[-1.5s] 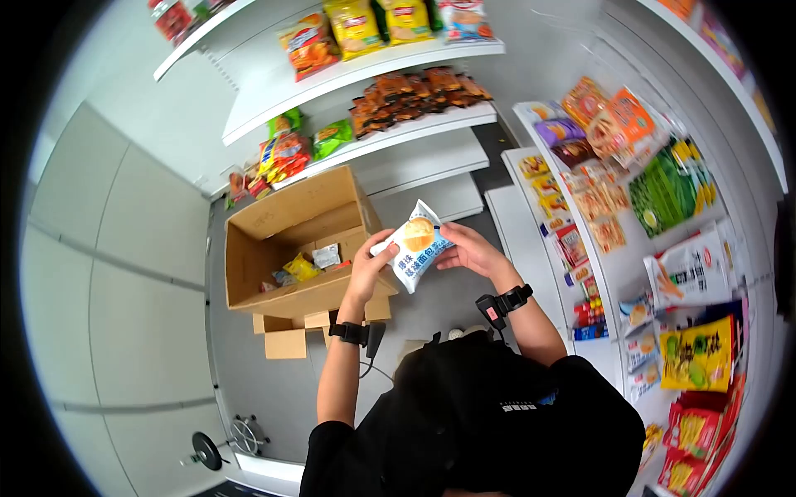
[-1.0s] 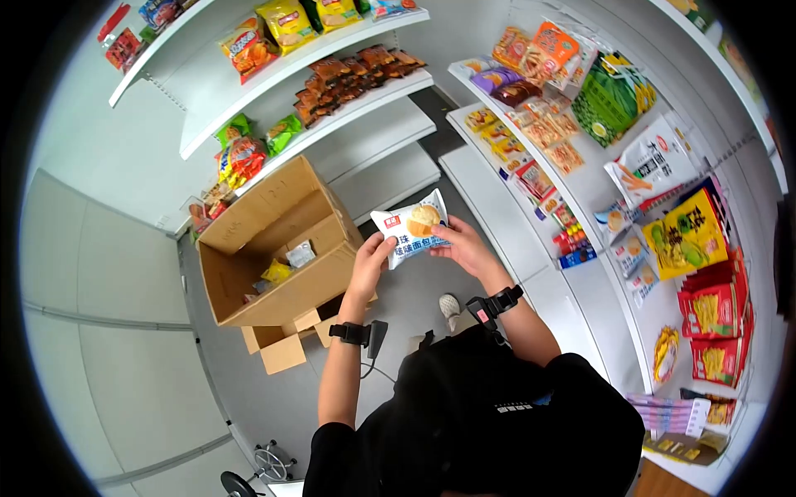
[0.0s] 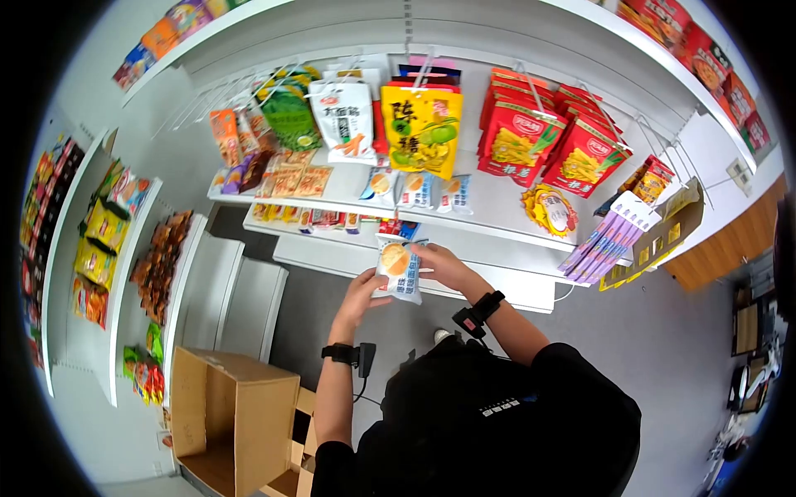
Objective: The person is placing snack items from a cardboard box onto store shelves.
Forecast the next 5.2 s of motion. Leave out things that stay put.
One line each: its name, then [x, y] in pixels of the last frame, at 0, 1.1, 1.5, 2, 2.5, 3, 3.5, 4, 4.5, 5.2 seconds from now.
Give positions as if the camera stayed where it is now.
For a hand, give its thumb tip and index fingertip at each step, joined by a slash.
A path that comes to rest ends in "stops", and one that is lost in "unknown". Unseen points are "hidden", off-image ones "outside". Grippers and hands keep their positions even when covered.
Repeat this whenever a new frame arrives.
white and blue bread packet: [399, 267] [454, 216] [456, 202] [455, 193] [455, 194] [455, 194] [455, 194] [455, 194] hidden hidden
left hand: [384, 278]/[386, 271] [429, 247]/[423, 249] [416, 255]/[412, 256] [410, 257]/[406, 257] [400, 266]/[398, 265] [327, 332]/[333, 329] [276, 409]/[280, 403] [255, 429]/[259, 424] [221, 427]/[224, 427] [212, 454]/[215, 451]
right hand: [416, 245]/[412, 253] [464, 218]/[460, 224] [463, 203]/[459, 210] [463, 193]/[459, 203] [482, 201]/[473, 215] [454, 243]/[441, 254] [341, 285]/[338, 299] [271, 306]/[273, 319] [216, 306]/[221, 316] [181, 349]/[186, 358]

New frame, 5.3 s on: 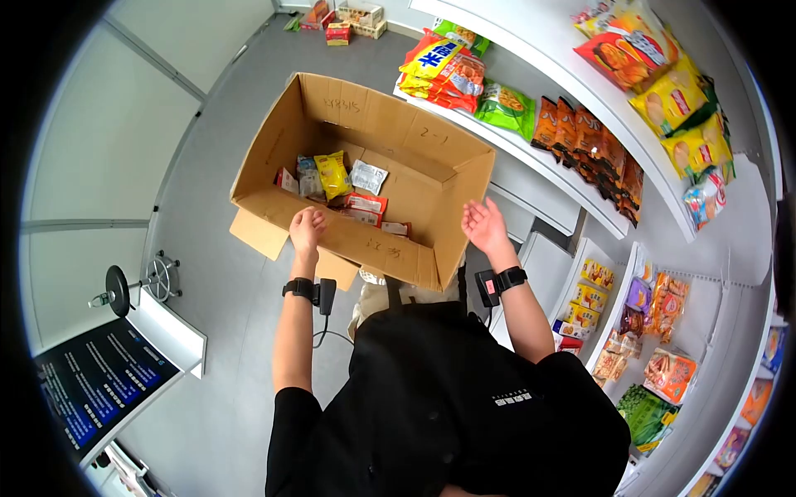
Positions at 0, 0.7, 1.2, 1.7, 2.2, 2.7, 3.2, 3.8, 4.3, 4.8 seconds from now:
red snack packet with white label: [364, 209] [364, 209] [364, 209] [364, 209] [365, 200] [391, 183] [410, 175] [416, 172] [448, 166] [511, 139]
left hand: [310, 209]/[314, 207] [296, 204]/[302, 204] [291, 208]/[300, 208] [292, 210]/[301, 213] [292, 210]/[301, 211] [296, 210]/[305, 210] [334, 200]/[341, 205] [388, 162]/[406, 164] [429, 163]/[429, 159] [428, 166]/[422, 155]
right hand: [488, 199]/[472, 202] [412, 171]/[403, 180] [401, 195]/[396, 206] [378, 203]/[379, 212] [373, 197]/[373, 200] [398, 175]/[393, 185] [429, 165]/[407, 172] [446, 190]/[415, 201] [466, 186]/[456, 175] [522, 157]/[514, 149]

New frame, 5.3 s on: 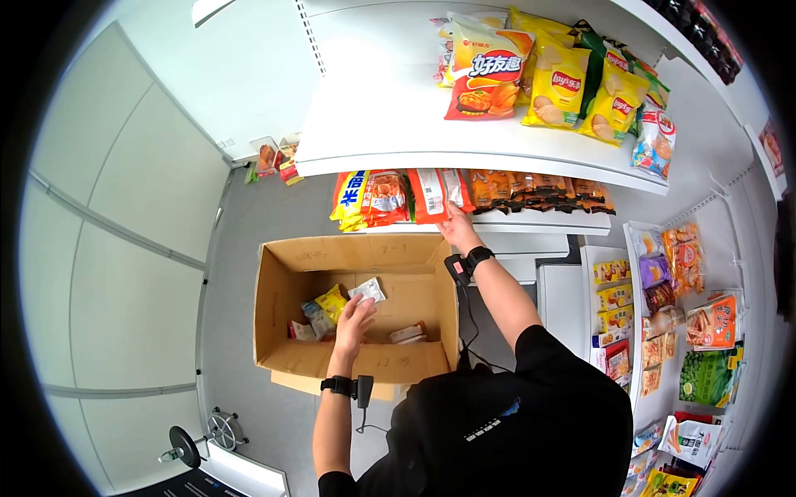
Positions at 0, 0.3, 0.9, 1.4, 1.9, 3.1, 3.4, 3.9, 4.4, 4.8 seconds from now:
red snack packet with white label: [408, 333] [408, 333] [408, 333] [408, 333] [408, 333] [408, 333] [408, 333] [401, 342] [400, 341] [383, 316]
left hand: [364, 304]/[362, 296] [365, 308]/[365, 302] [344, 341]/[346, 339] [336, 351]/[342, 348] [314, 360]/[319, 356] [302, 356]/[312, 355] stops
right hand: [449, 200]/[444, 199] [451, 197]/[442, 210] [444, 242]/[437, 255] [451, 254]/[446, 262] [444, 255]/[445, 263] [392, 307]/[407, 316] [398, 318]/[411, 322] [397, 331]/[408, 330] [403, 338]/[406, 336] [387, 314]/[387, 315]

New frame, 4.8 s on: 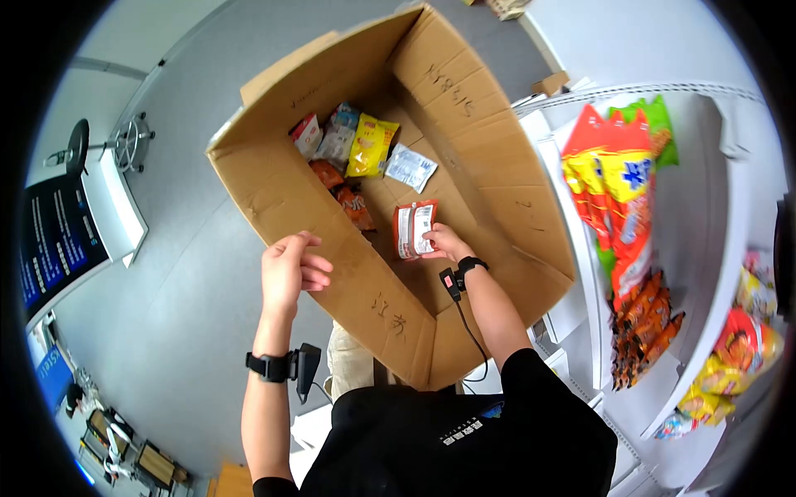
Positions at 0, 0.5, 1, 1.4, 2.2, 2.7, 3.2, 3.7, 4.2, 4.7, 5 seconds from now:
red snack packet with white label: [415, 230] [480, 270] [535, 344] [582, 360] [605, 307] [621, 281] [621, 262] stops
left hand: [304, 233]/[318, 243] [322, 255]/[331, 257] [514, 361]/[515, 337] [570, 369]/[566, 350] [534, 349]/[522, 316] [526, 344]/[512, 309] [511, 342]/[499, 310] [466, 325]/[456, 301] [365, 274]/[370, 262] [297, 241]/[310, 239] [287, 232]/[302, 235]
right hand: [423, 235]/[420, 232] [500, 296]/[494, 283] [548, 375]/[541, 362] [573, 391]/[568, 369] [602, 324]/[597, 306] [619, 296]/[612, 281] [626, 276]/[615, 260] [615, 295]/[580, 279] [572, 304]/[551, 288] [564, 293]/[548, 282] [545, 260]/[527, 257]

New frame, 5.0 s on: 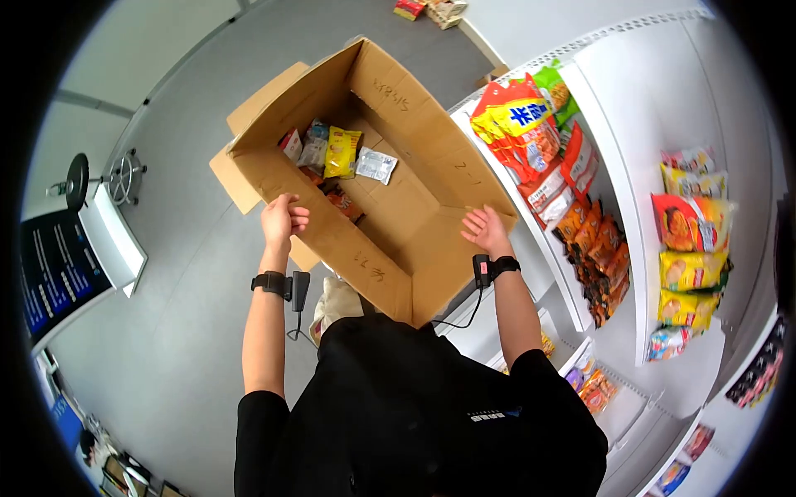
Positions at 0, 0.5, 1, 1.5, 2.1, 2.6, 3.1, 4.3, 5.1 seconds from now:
white and blue bread packet: [376, 165] [376, 165] [376, 165] [376, 164] [394, 174] [430, 219] [475, 296] [428, 477] outside
left hand: [288, 195]/[298, 198] [286, 187]/[297, 192] [285, 186]/[297, 195] [284, 192]/[296, 201] [289, 193]/[300, 199] [296, 201]/[304, 205] [427, 314]/[447, 266] [422, 481]/[422, 474] outside/[406, 495]
right hand: [486, 205]/[474, 210] [451, 174]/[442, 182] [391, 164]/[391, 171] [391, 165]/[389, 169] [407, 172]/[400, 177] [459, 222]/[438, 227] [510, 321]/[479, 309] [407, 493]/[410, 483] outside

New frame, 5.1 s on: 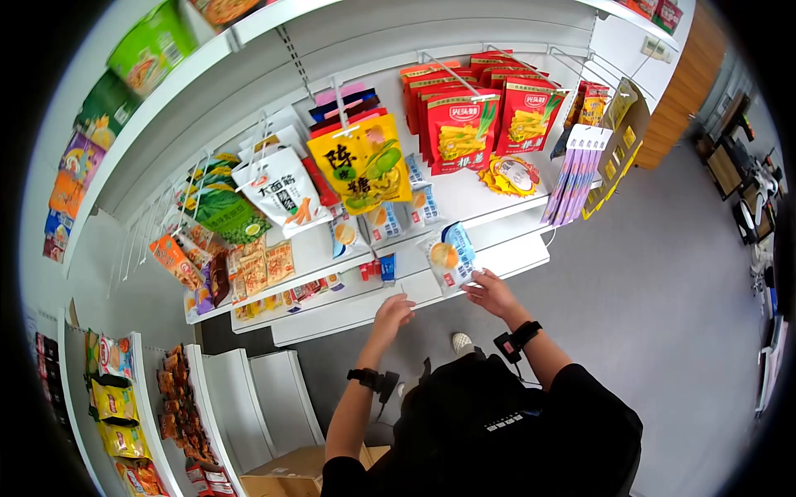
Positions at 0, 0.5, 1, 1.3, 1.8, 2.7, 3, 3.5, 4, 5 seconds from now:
white and blue bread packet: [449, 256] [467, 199] [463, 198] [463, 198] [463, 198] hidden hidden hidden hidden hidden
left hand: [406, 308]/[407, 297] [400, 311]/[398, 303] [372, 351]/[371, 345] [335, 395]/[335, 389] [320, 473]/[321, 468] outside outside outside outside outside
right hand: [477, 275]/[474, 273] [482, 210]/[480, 211] [486, 223]/[481, 234] [450, 251]/[441, 260] [321, 333]/[324, 343] [236, 427]/[245, 432] [235, 456]/[244, 462] [237, 479]/[249, 483] [263, 496]/outside [334, 496]/[341, 488]

